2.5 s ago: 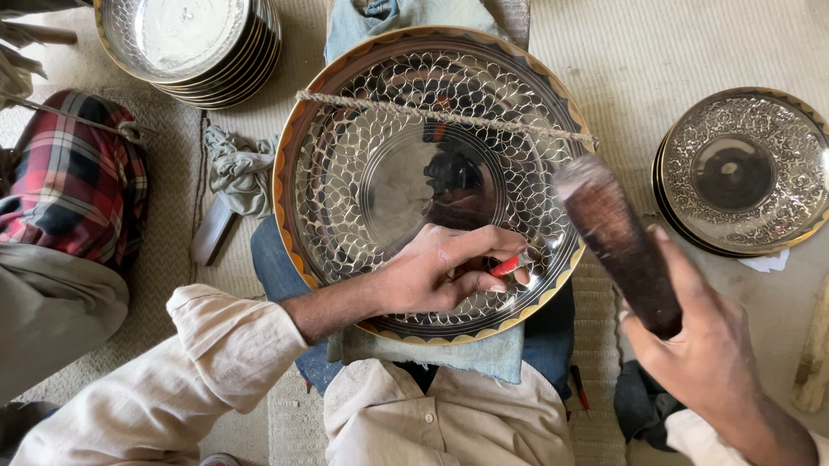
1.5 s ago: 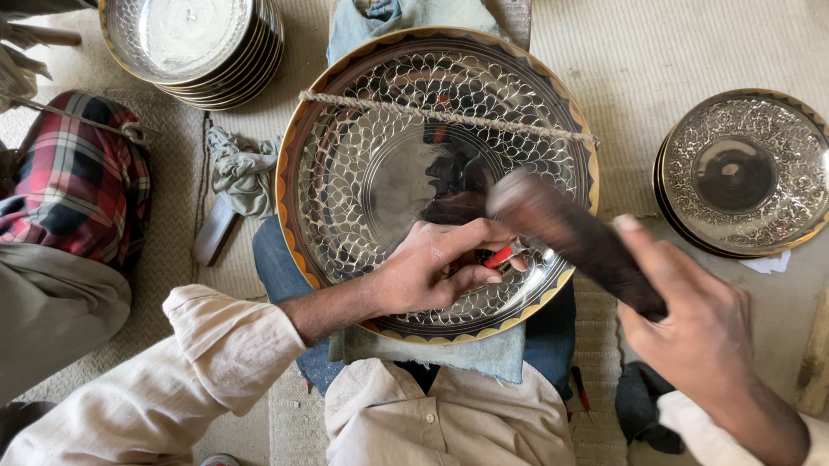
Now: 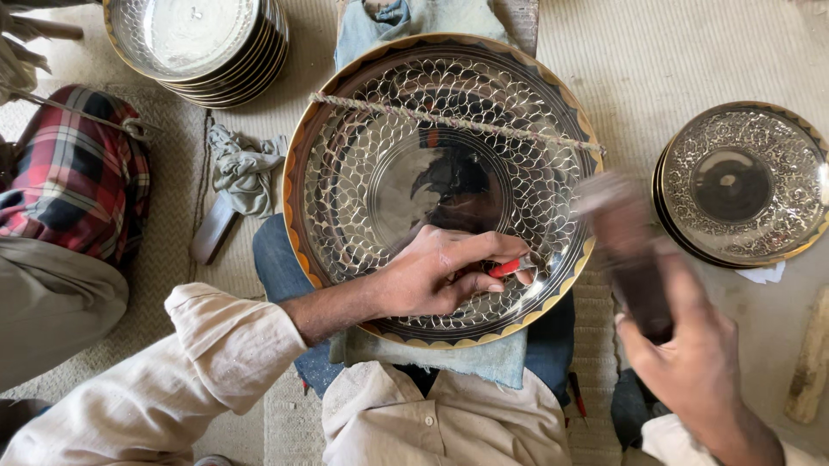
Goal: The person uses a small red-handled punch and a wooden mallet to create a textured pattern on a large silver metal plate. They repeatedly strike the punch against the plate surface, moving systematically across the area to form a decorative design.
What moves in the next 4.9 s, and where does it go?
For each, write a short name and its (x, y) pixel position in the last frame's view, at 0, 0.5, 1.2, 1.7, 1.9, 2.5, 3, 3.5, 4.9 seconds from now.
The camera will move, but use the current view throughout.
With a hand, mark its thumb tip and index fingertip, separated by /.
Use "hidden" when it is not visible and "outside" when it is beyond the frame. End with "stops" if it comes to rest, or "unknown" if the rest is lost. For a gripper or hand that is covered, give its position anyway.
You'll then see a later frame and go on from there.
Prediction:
dark wooden mallet: (628, 261) (672, 312) (699, 304) (600, 260) (591, 260) (718, 233) (606, 268) (626, 289) (595, 259)
small red-handled punch: (509, 268) (509, 244) (525, 265) (523, 262) (521, 263) (525, 259) (521, 262) (520, 269) (500, 259)
left hand: (495, 285)/(524, 248) (496, 272)/(516, 227) (508, 286)/(547, 252) (499, 275)/(543, 250) (506, 284)/(538, 256) (512, 282)/(548, 244) (507, 282)/(545, 244) (507, 290)/(542, 253) (501, 282)/(507, 228)
right hand: (627, 312)/(668, 244) (578, 330)/(630, 302) (634, 337)/(695, 320) (620, 320)/(647, 254) (622, 316)/(636, 251) (632, 306)/(693, 256) (638, 313)/(657, 257) (643, 335)/(672, 274) (612, 321)/(634, 240)

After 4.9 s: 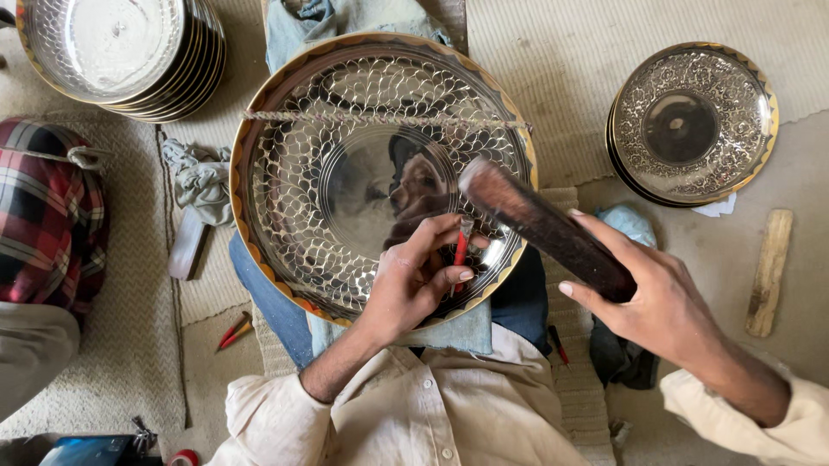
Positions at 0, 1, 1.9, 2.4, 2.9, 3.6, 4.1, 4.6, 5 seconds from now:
dark wooden mallet: (551, 233) (567, 176) (541, 217) (560, 205) (552, 214) (557, 231) (593, 197) (601, 228) (731, 229)
small red-handled punch: (461, 249) (464, 250) (466, 250) (465, 250) (465, 252) (466, 257) (468, 257) (480, 261) (483, 261)
left hand: (465, 269)/(464, 218) (468, 269)/(463, 220) (470, 268)/(466, 220) (467, 269)/(465, 222) (470, 273)/(465, 224) (469, 276)/(469, 229) (470, 278)/(469, 232) (480, 281)/(495, 233) (481, 283)/(493, 232)
right hand: (571, 289)/(583, 211) (599, 259)/(596, 149) (610, 268)/(567, 191) (607, 272)/(584, 168) (609, 275)/(579, 188) (613, 287)/(587, 205) (606, 279)/(609, 173) (597, 281)/(636, 210) (638, 268)/(745, 201)

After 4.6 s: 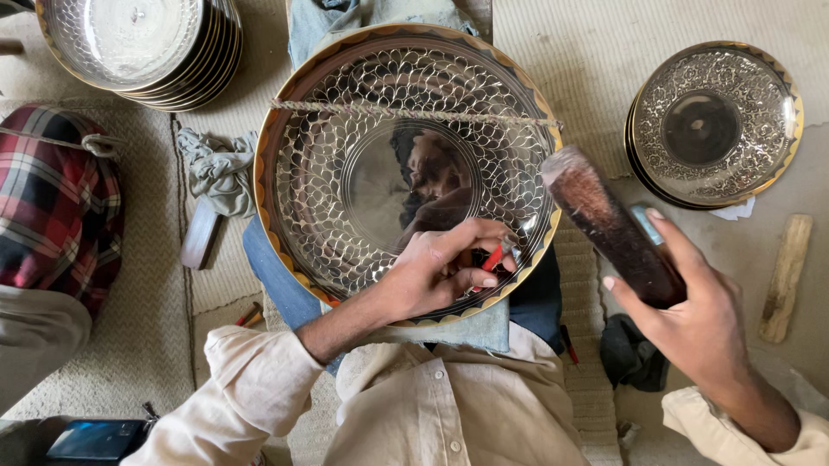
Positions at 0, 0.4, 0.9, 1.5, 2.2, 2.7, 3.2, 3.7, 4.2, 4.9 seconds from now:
dark wooden mallet: (615, 229) (752, 235) (638, 221) (618, 217) (652, 204) (578, 249) (632, 241) (710, 255) (571, 219) (572, 225)
small red-handled punch: (494, 259) (496, 259) (498, 255) (497, 256) (498, 257) (494, 260) (484, 229) (496, 247) (497, 246) (488, 241)
left hand: (492, 279)/(509, 231) (493, 281)/(507, 230) (494, 277)/(510, 227) (493, 277)/(508, 228) (491, 276)/(507, 228) (492, 278)/(506, 241) (487, 247)/(492, 201) (491, 273)/(504, 218) (494, 268)/(502, 215) (491, 258)/(503, 209)
right hand: (610, 282)/(653, 212) (654, 271)/(768, 207) (611, 293)/(650, 187) (622, 289)/(643, 192) (630, 288)/(680, 183) (645, 297)/(611, 226) (586, 289)/(635, 235) (611, 287)/(698, 265) (599, 277)/(624, 190) (599, 284)/(607, 203)

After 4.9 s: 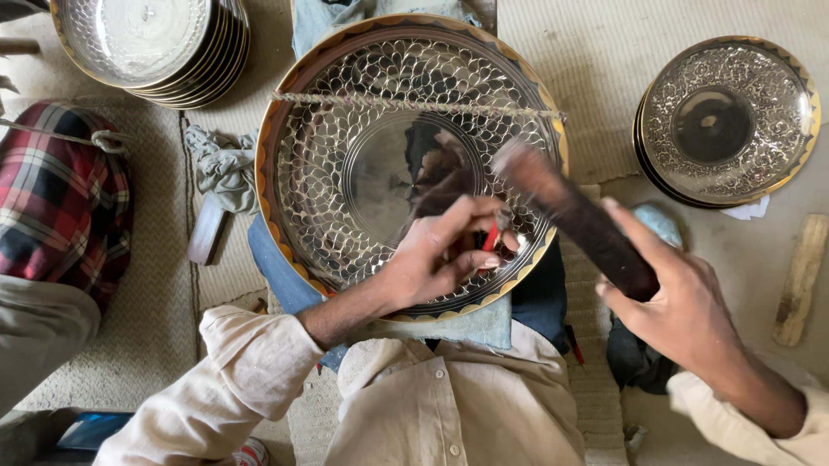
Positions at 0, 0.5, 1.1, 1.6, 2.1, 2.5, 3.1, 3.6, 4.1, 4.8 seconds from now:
dark wooden mallet: (580, 223) (709, 179) (648, 183) (620, 193) (587, 220) (589, 232) (636, 211) (741, 236) (571, 208) (622, 194)
right hand: (607, 284)/(616, 200) (626, 262)/(695, 205) (622, 269)/(643, 174) (621, 270)/(667, 168) (631, 278)/(628, 204) (640, 284)/(642, 202) (628, 279)/(671, 199) (648, 262)/(695, 224) (628, 259)/(646, 167) (629, 272)/(646, 178)

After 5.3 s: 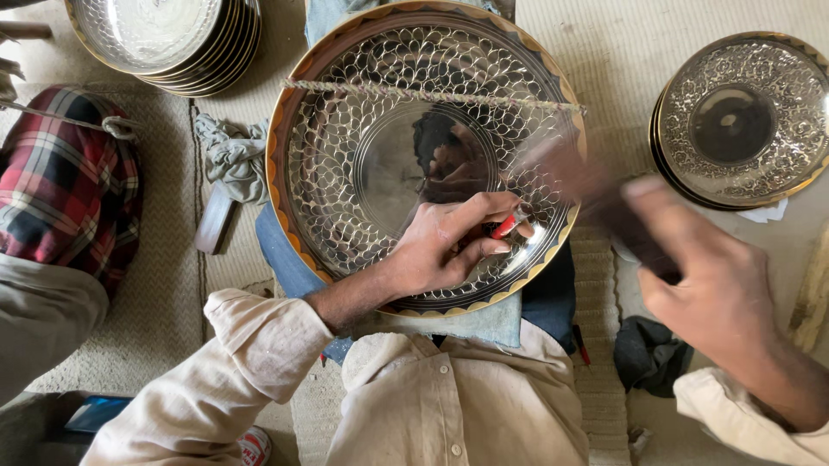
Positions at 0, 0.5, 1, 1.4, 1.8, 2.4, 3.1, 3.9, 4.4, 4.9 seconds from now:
dark wooden mallet: (605, 207) (613, 211) (697, 170) (608, 201) (758, 222) (577, 207) (615, 186) (597, 203) (661, 163) (648, 173)
small red-handled punch: (505, 227) (506, 226) (508, 227) (499, 213) (501, 217) (498, 219) (499, 217) (500, 217) (503, 217) (492, 208)
left hand: (505, 249)/(514, 200) (507, 247)/(516, 200) (506, 248)/(516, 203) (500, 234)/(507, 189) (502, 241)/(509, 192) (497, 242)/(508, 195) (501, 239)/(510, 192) (502, 238)/(509, 192) (499, 239)/(507, 193) (492, 231)/(496, 183)
right hand: (637, 268)/(669, 179) (639, 264)/(659, 180) (630, 265)/(658, 187) (627, 263)/(644, 181) (658, 230)/(714, 193) (631, 253)/(644, 164) (636, 256)/(644, 168) (632, 260)/(636, 171) (633, 264)/(645, 174) (627, 237)/(688, 157)

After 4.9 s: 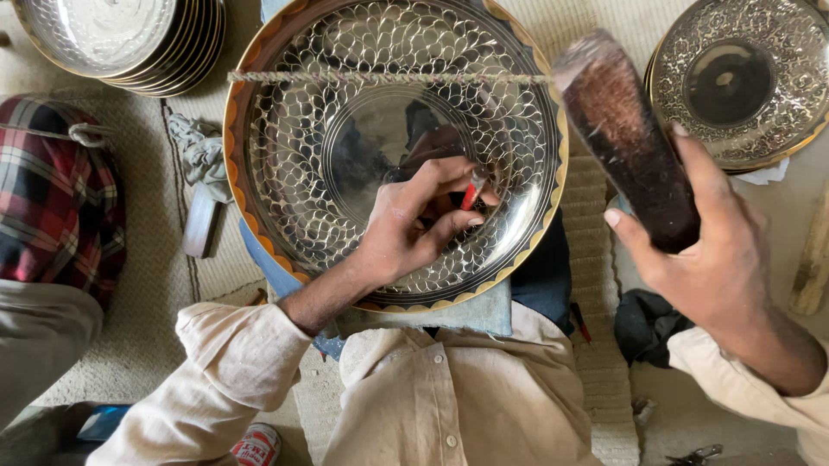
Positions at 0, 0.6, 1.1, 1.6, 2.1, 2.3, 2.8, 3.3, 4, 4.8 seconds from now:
dark wooden mallet: (632, 146) (563, 175) (590, 146) (652, 104) (560, 179) (615, 127) (569, 173) (578, 171) (622, 151) (611, 157)
left hand: (472, 217)/(474, 168) (474, 216)/(479, 171) (473, 215)/(477, 169) (475, 216)/(474, 166) (474, 221)/(484, 172) (474, 217)/(475, 166) (473, 219)/(483, 168) (473, 221)/(479, 170) (478, 224)/(489, 176) (478, 223)/(493, 175)
right hand: (614, 215)/(674, 127) (623, 218)/(635, 123) (639, 217)/(629, 122) (628, 214)/(635, 107) (627, 214)/(624, 119) (616, 217)/(630, 108) (628, 228)/(604, 138) (631, 229)/(611, 136) (622, 230)/(636, 135) (615, 232)/(627, 141)

